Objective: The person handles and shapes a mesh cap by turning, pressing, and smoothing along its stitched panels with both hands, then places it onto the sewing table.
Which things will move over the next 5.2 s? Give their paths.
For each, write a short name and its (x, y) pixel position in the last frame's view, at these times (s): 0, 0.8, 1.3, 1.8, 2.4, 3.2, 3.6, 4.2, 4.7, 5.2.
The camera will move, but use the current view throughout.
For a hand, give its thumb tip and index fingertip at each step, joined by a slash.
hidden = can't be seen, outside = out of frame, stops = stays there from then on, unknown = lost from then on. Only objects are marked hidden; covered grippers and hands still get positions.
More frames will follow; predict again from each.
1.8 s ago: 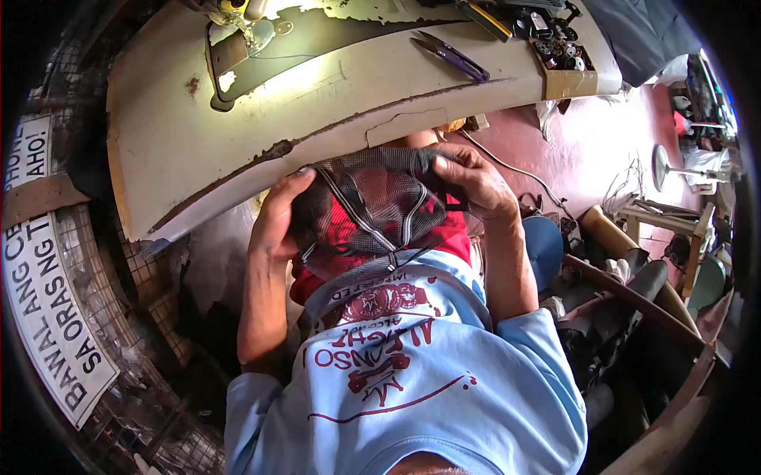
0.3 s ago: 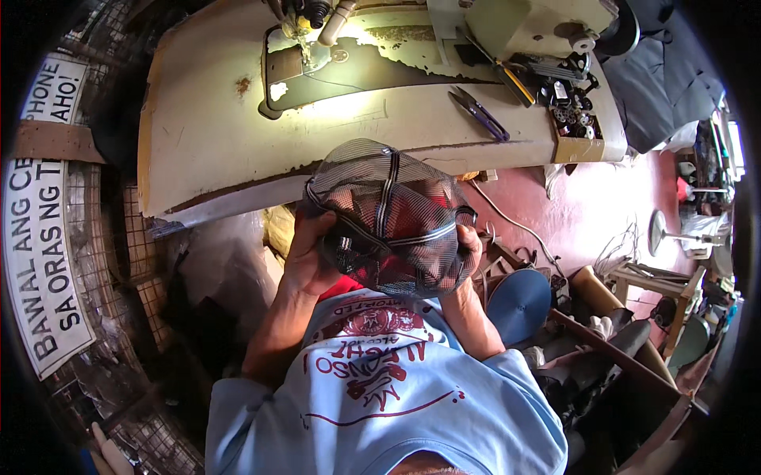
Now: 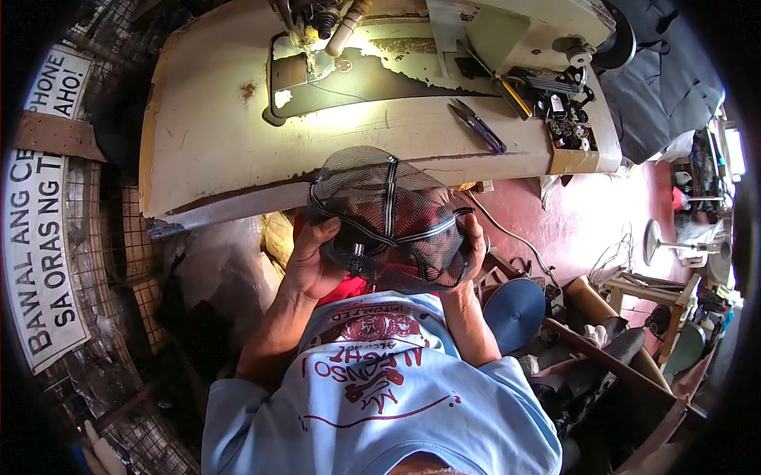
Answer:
black mesh cap with striped seams: (390, 221) (384, 223) (373, 230) (395, 222) (399, 229) (412, 234) (423, 250) (382, 217) (378, 182) (396, 174)
left hand: (334, 225)/(351, 198) (332, 241)/(357, 211) (335, 248)/(353, 208) (351, 214)/(341, 182) (336, 191)/(355, 186) (343, 251)/(374, 224) (367, 290)/(392, 259) (302, 217)/(320, 184) (338, 246)/(341, 202) (350, 223)/(339, 183)
right hand: (476, 217)/(436, 197) (468, 219)/(439, 203) (431, 225)/(439, 176) (467, 165)/(439, 169) (468, 168)/(455, 179) (491, 165)/(474, 174) (475, 168)/(460, 178) (515, 229)/(431, 193) (448, 218)/(412, 189) (450, 211)/(412, 185)

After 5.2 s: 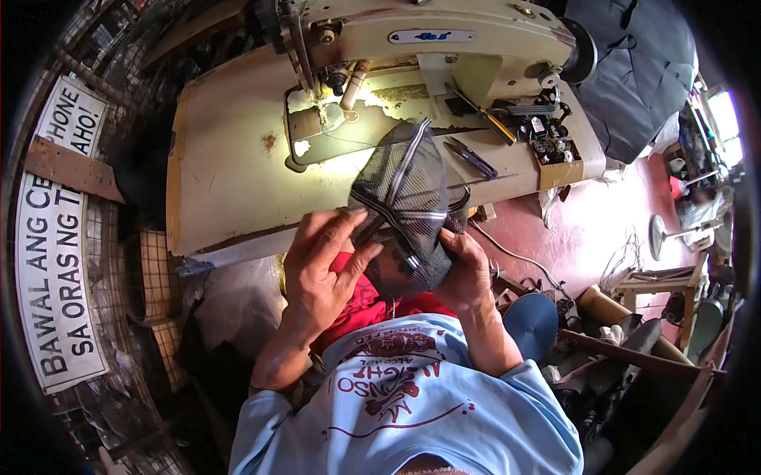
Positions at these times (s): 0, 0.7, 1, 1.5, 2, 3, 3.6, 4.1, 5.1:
black mesh cap with striped seams: (407, 204) (408, 222) (409, 242) (408, 253) (403, 252) (399, 227) (410, 218) (403, 223) (425, 273)
left hand: (373, 247)/(362, 214) (377, 250)/(381, 209) (400, 251)/(401, 207) (411, 268)/(404, 212) (410, 286)/(397, 215) (408, 253)/(379, 203) (394, 223)/(370, 194) (351, 191)/(342, 190) (374, 255)/(406, 253)
right hand: (454, 230)/(420, 214) (461, 252)/(415, 211) (475, 225)/(410, 210) (479, 241)/(400, 229) (478, 242)/(398, 236) (477, 211)/(450, 198) (418, 232)/(437, 203) (463, 240)/(429, 215) (465, 220)/(452, 221)

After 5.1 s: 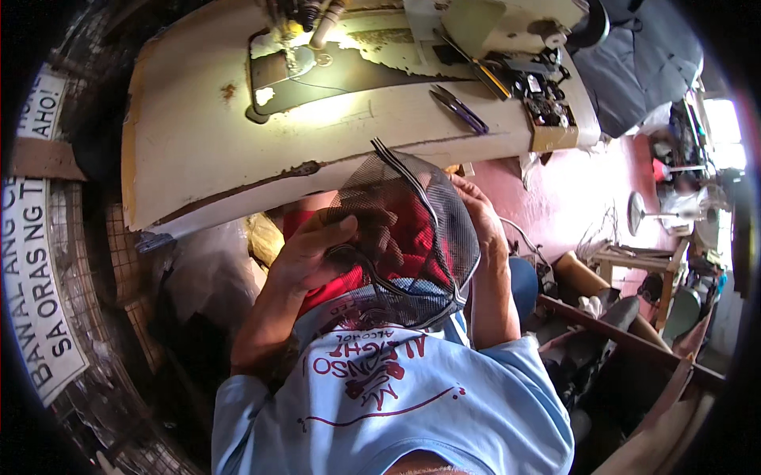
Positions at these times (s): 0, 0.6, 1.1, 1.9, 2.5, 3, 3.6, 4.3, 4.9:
black mesh cap with striped seams: (404, 237) (427, 254) (424, 263) (415, 238) (452, 249) (476, 232) (465, 228) (463, 228) (446, 232)
left hand: (346, 220)/(384, 216) (349, 259)/(414, 248) (365, 283)/(417, 253) (371, 186)/(387, 183) (380, 193)/(392, 202) (452, 273)/(431, 181) (475, 248)/(413, 144) (453, 273)/(421, 169) (456, 279)/(435, 183)
right hand: (449, 179)/(435, 180) (426, 173)/(413, 183) (408, 184)/(402, 200) (450, 200)/(439, 188) (482, 240)/(450, 220) (469, 230)/(454, 207) (466, 229)/(436, 196) (432, 240)/(430, 198) (437, 222)/(443, 191)

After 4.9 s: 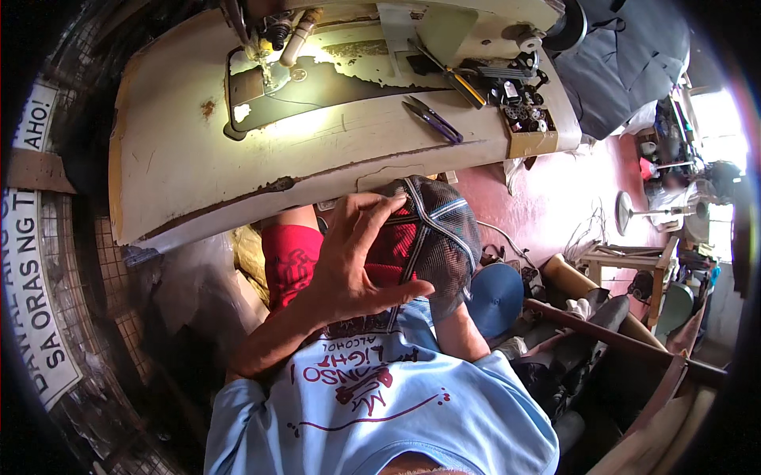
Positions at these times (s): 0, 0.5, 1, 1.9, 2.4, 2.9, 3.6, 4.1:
black mesh cap with striped seams: (421, 243) (430, 237) (431, 246) (440, 234) (436, 244) (434, 249) (436, 251) (232, 157)
left hand: (430, 289)/(405, 196) (410, 249)/(395, 185) (387, 236)/(406, 210) (405, 253)/(402, 226) (426, 269)/(444, 210) (435, 257)/(436, 189) (433, 192)/(422, 188) (178, 113)/(171, 121)
right hand: (413, 233)/(420, 202) (454, 214)/(447, 189) (446, 225)/(432, 205) (422, 233)/(440, 202) (417, 241)/(426, 204) (418, 238)/(423, 202) (450, 226)/(422, 202) (434, 135)/(441, 114)

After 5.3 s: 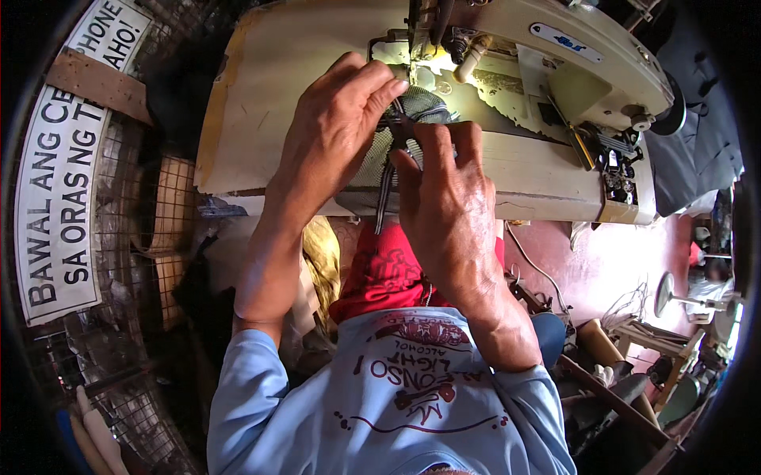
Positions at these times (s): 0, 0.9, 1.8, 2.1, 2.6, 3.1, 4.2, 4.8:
black mesh cap with striped seams: (398, 140) (424, 157) (424, 157) (411, 156) (392, 178) (416, 195) (424, 202) (421, 208)
purple-handled thread snips: (403, 119) (519, 145) (554, 166) stops
left hand: (400, 85)/(383, 85) (324, 115)/(318, 132) (373, 230)/(398, 221) (350, 230)/(367, 216) (294, 217)/(273, 186) (417, 218)/(392, 140) (447, 255)/(392, 130) (442, 257)/(372, 129)
right hand: (405, 162)/(419, 137) (510, 160)/(528, 134) (475, 237)/(452, 224) (496, 234)/(458, 213) (484, 214)/(439, 192) (419, 203)/(406, 185) (447, 215)/(414, 180) (411, 221)/(400, 199)

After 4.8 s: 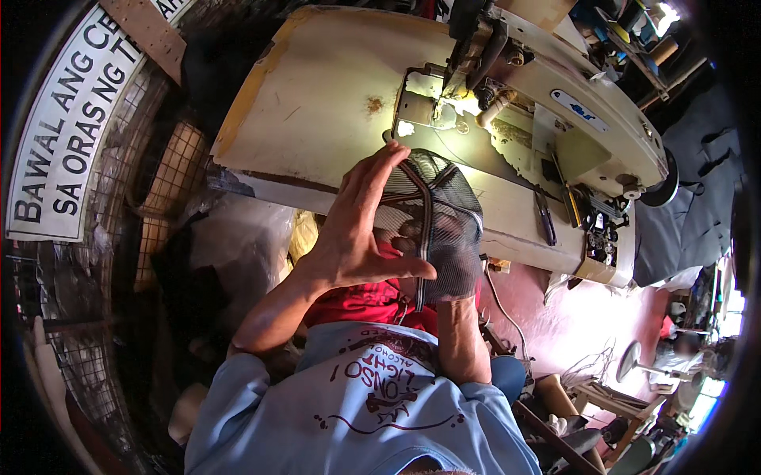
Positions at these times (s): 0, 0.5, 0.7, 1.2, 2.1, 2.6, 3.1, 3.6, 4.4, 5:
black mesh cap with striped seams: (426, 226) (425, 238) (422, 240) (426, 243) (425, 250) (436, 251) (441, 247) (442, 246) (452, 254) (451, 254)
left hand: (436, 272)/(404, 146) (434, 271)/(406, 155) (428, 249)/(395, 157) (434, 263)/(412, 168) (420, 285)/(418, 188) (424, 286)/(426, 212) (436, 288)/(448, 219) (438, 285)/(444, 207) (438, 285)/(450, 213) (438, 295)/(451, 204)
right hand: (411, 236)/(406, 215) (416, 237)/(404, 219) (427, 237)/(411, 214) (417, 236)/(416, 206) (421, 250)/(429, 209) (417, 258)/(422, 227) (421, 254)/(423, 232) (412, 251)/(419, 233) (416, 284)/(409, 255) (406, 261)/(410, 235)

